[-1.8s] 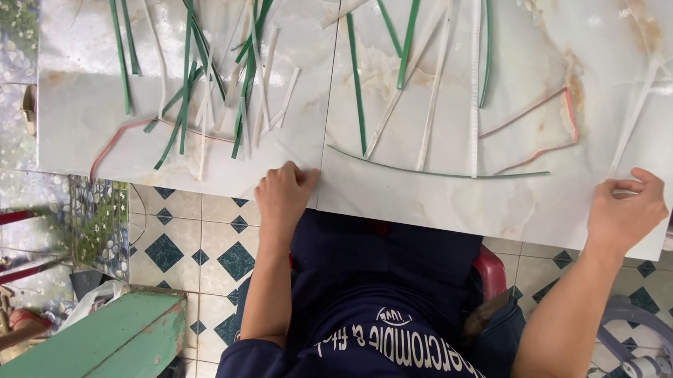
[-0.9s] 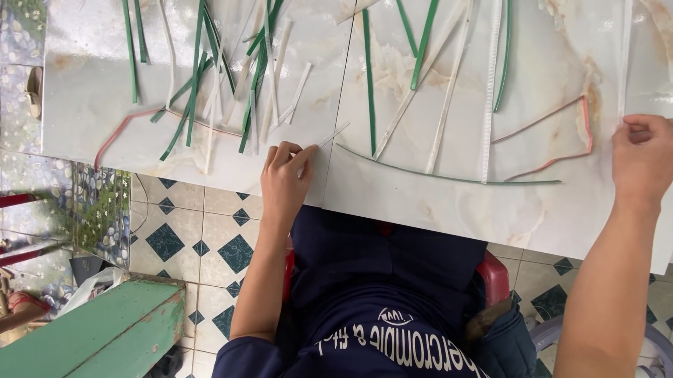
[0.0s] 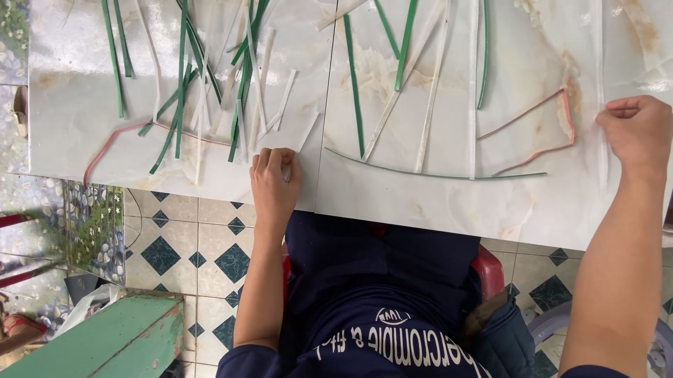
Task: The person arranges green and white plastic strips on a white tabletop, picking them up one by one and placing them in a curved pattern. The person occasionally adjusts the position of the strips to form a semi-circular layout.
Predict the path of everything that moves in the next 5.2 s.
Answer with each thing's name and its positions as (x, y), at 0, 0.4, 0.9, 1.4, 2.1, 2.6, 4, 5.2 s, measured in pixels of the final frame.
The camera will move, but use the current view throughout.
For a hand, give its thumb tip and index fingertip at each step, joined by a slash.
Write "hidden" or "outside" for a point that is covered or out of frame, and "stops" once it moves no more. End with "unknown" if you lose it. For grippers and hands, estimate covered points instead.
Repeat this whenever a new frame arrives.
long white plastic strip: (600, 89) (600, 93) (616, 83) (632, 125) outside outside (534, 2) (529, 12)
translucent white plastic strip: (300, 149) (298, 149) (291, 147) (282, 145) (281, 131) (279, 132) (283, 127) (283, 136)
left hand: (292, 160)/(293, 157) (288, 160)/(288, 159) (279, 158)/(278, 150) (277, 146)/(274, 129) (278, 134)/(278, 123) (274, 132)/(272, 122) stops
right hand: (603, 117)/(607, 109) (605, 117)/(607, 109) (621, 112)/(619, 110) (646, 98)/(639, 95) outside outside (547, 20)/(545, 7) (540, 38)/(539, 25)

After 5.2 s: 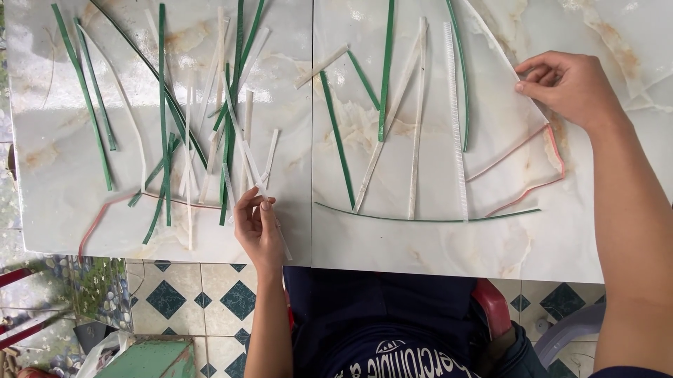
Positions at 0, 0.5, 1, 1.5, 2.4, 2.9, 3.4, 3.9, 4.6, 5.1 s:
long white plastic strip: (505, 60) (503, 62) (504, 62) (499, 45) stops
translucent white plastic strip: (270, 208) (269, 208) (271, 209) (316, 226) (299, 102) outside outside outside outside (368, 3)
left hand: (263, 203)/(257, 192) (261, 203)/(257, 192) (262, 205)/(258, 194) (324, 228)/(319, 221) (285, 62)/(300, 72) outside outside outside outside outside
right hand: (518, 88)/(516, 75) (517, 91)/(513, 78) (518, 93)/(515, 79) (353, 270)/(347, 237) (373, 225)/(364, 225) (376, 271)/(371, 273) (377, 269)/(371, 268) stops

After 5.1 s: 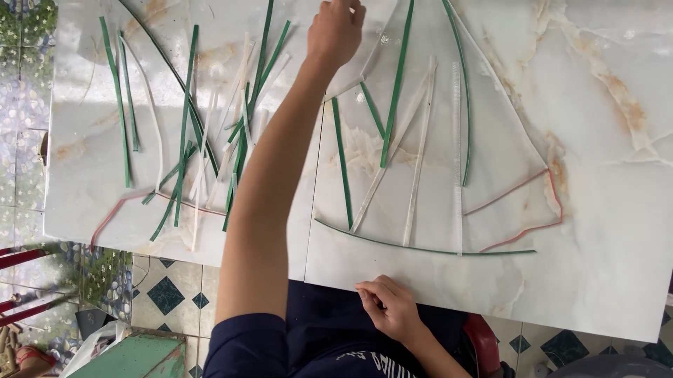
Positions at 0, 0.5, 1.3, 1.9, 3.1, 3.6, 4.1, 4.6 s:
off-white plastic strip: hidden hidden hidden (229, 73) hidden (303, 372) outside hidden
left hand: (357, 8)/(358, 15) (275, 115)/(261, 113) (242, 123)/(245, 115) (229, 78)/(231, 69) (200, 353)/(206, 330) (250, 335)/(251, 332) (294, 364)/(278, 366) (287, 280)/(291, 283)
right hand: (362, 291)/(355, 288) (358, 302)/(355, 299) (362, 305)/(357, 302) (362, 305)/(357, 302) (398, 347)/(393, 315) outside (370, 377)/outside (398, 329)/(388, 311)

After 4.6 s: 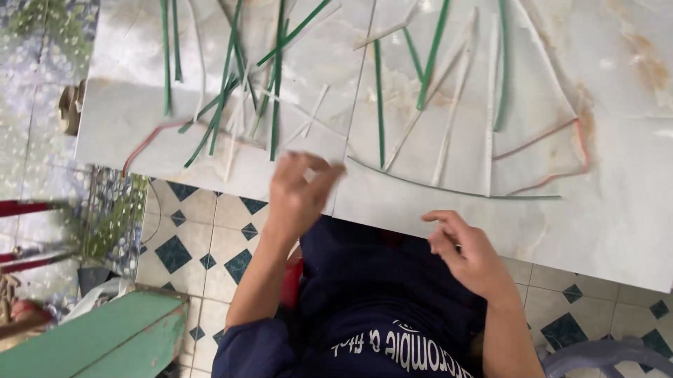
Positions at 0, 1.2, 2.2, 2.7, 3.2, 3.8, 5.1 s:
left hand: (338, 168)/(342, 171) (334, 108)/(332, 107) (339, 109)/(336, 107) (342, 110)/(339, 106) (338, 106)/(340, 108) (315, 100)/(320, 100) (406, 188)/(411, 191)
right hand: (432, 235)/(422, 221) (429, 226)/(425, 216) (428, 225)/(424, 217) (428, 225)/(424, 216) (428, 227)/(421, 216) (431, 229)/(423, 216) (416, 218)/(405, 228)

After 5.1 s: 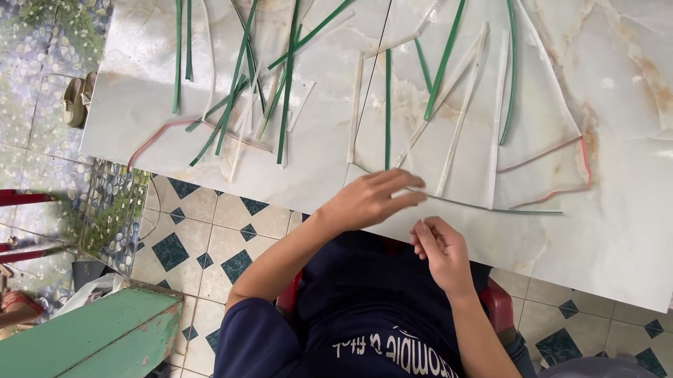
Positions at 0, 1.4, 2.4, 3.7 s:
short white plastic strip: (301, 106) hidden (300, 101) (296, 188)
left hand: (415, 197)/(420, 200) (321, 96)/(322, 91) (294, 112)/(293, 108) (308, 182)/(312, 181)
right hand: (422, 227)/(410, 236) (449, 210)/(434, 216) stops

